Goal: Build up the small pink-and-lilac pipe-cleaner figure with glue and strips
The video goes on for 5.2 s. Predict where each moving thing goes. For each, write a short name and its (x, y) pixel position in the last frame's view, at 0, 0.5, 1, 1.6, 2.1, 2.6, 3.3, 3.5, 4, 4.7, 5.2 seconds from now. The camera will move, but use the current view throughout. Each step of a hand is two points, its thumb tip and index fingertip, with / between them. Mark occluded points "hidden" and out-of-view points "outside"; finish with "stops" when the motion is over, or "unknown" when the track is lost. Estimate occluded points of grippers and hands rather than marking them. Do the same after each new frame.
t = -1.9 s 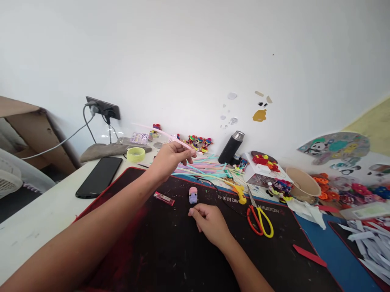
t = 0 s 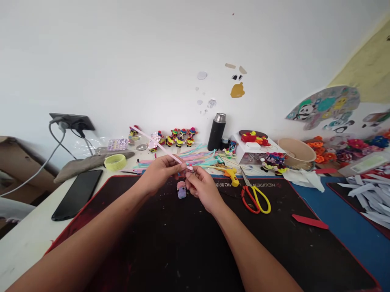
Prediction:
pale pink pipe cleaner: (161, 147) (159, 147) (159, 149) (134, 149) (129, 154) (125, 163) (125, 162) (126, 162) (148, 144) (157, 144) (158, 144)
right hand: (185, 170)/(186, 172) (191, 166)/(188, 173) (183, 173)/(186, 177) (188, 168)/(187, 184) (186, 169)/(192, 184) (184, 172)/(187, 186) (185, 172)/(187, 185) (185, 171)/(188, 184) (185, 172)/(187, 185) (182, 172)/(186, 186) (186, 169)/(189, 174)

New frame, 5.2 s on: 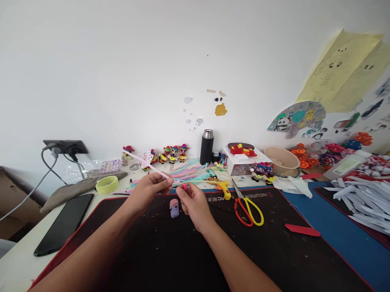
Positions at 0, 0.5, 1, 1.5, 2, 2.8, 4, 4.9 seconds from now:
pale pink pipe cleaner: (148, 165) (152, 168) (158, 162) (177, 186) (143, 232) (177, 186) (180, 189) (132, 238)
left hand: (177, 182)/(172, 184) (183, 189)/(177, 190) (166, 172)/(158, 163) (175, 187)/(177, 186) (180, 182)/(174, 190) (178, 186)/(179, 189) (176, 190)/(178, 189) (183, 187)/(177, 196)

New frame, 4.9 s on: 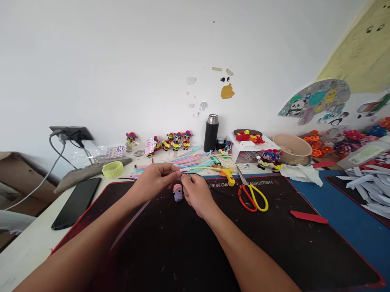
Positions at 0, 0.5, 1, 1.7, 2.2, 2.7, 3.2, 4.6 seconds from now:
pale pink pipe cleaner: (135, 217) (133, 215) (131, 215) (130, 212) (129, 211) (118, 184) (122, 176) (119, 170)
left hand: (186, 172)/(180, 180) (180, 171)/(172, 181) (182, 175)/(170, 185) (179, 174)/(172, 184) (178, 171)/(170, 180) (174, 167)/(174, 169) (171, 169)/(176, 169) (172, 170)/(178, 172)

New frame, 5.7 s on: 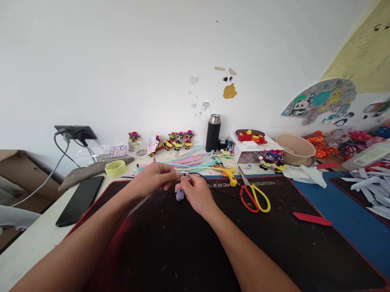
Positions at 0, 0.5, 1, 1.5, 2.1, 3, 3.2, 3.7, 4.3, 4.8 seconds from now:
pale pink pipe cleaner: (138, 205) (137, 206) (136, 206) (136, 202) (135, 202) (128, 196) (129, 198) (132, 199) (135, 199) (180, 172)
red lighter: (188, 178) (187, 178) (187, 178) hidden hidden (166, 204) (161, 215) (152, 221) stops
left hand: (184, 175)/(170, 186) (184, 177)/(171, 187) (183, 175)/(169, 187) (180, 172)/(165, 183) (180, 173)/(166, 184) (169, 162)/(161, 172) (173, 166)/(165, 174) (178, 170)/(168, 179) (180, 171)/(169, 180) (180, 173)/(178, 178)
right hand: (180, 177)/(182, 188) (179, 178)/(179, 188) (179, 176)/(180, 187) (179, 174)/(180, 185) (180, 176)/(183, 188) (157, 208)/(166, 212) (155, 219)/(155, 215) (158, 206)/(155, 202) (186, 168)/(185, 174) (183, 171)/(185, 178)

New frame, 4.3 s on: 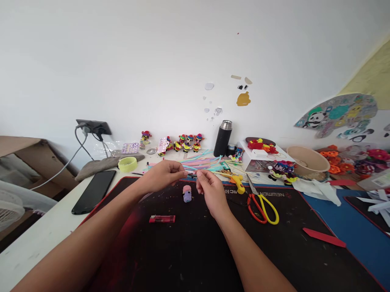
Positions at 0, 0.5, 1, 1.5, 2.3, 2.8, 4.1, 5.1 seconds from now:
pale pink pipe cleaner: (147, 195) (191, 174) (190, 174) (191, 176) (190, 176) (191, 176) (149, 198) (186, 177)
left hand: (192, 173)/(180, 181) (192, 175)/(188, 179) (191, 173)/(182, 180) (192, 177)/(183, 184) (189, 178)/(186, 183) (191, 178)/(184, 184) stops
right hand: (197, 170)/(195, 176) (194, 173)/(194, 180) (194, 173)/(193, 175) (194, 175)/(192, 179) (192, 175)/(193, 180) (194, 173)/(191, 180) (191, 176)/(189, 178) (188, 180)/(188, 180)

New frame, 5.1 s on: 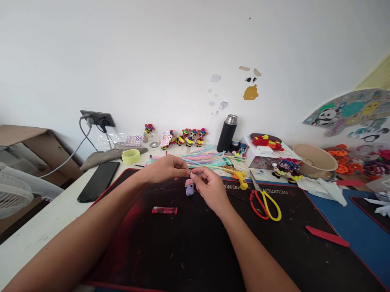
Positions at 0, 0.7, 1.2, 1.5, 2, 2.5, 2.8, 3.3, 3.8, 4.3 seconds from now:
pale pink pipe cleaner: (190, 171) (189, 172) (189, 173) (190, 173) (194, 170) (193, 168) (193, 170) (138, 178) (193, 170) (131, 172)
left hand: (193, 174)/(186, 179) (192, 174)/(186, 179) (191, 176)/(185, 179) (192, 176)/(186, 180) (197, 172)/(189, 179) (196, 170)/(190, 175) (198, 172)/(191, 177) (194, 173)/(190, 175) (195, 173)/(190, 177) (188, 166)/(183, 168)
right hand: (191, 174)/(190, 174) (191, 175)/(192, 177) (191, 175)/(192, 179) (192, 176)/(192, 181) (195, 171)/(195, 175) (197, 168)/(196, 172) (196, 169)/(196, 174) stops

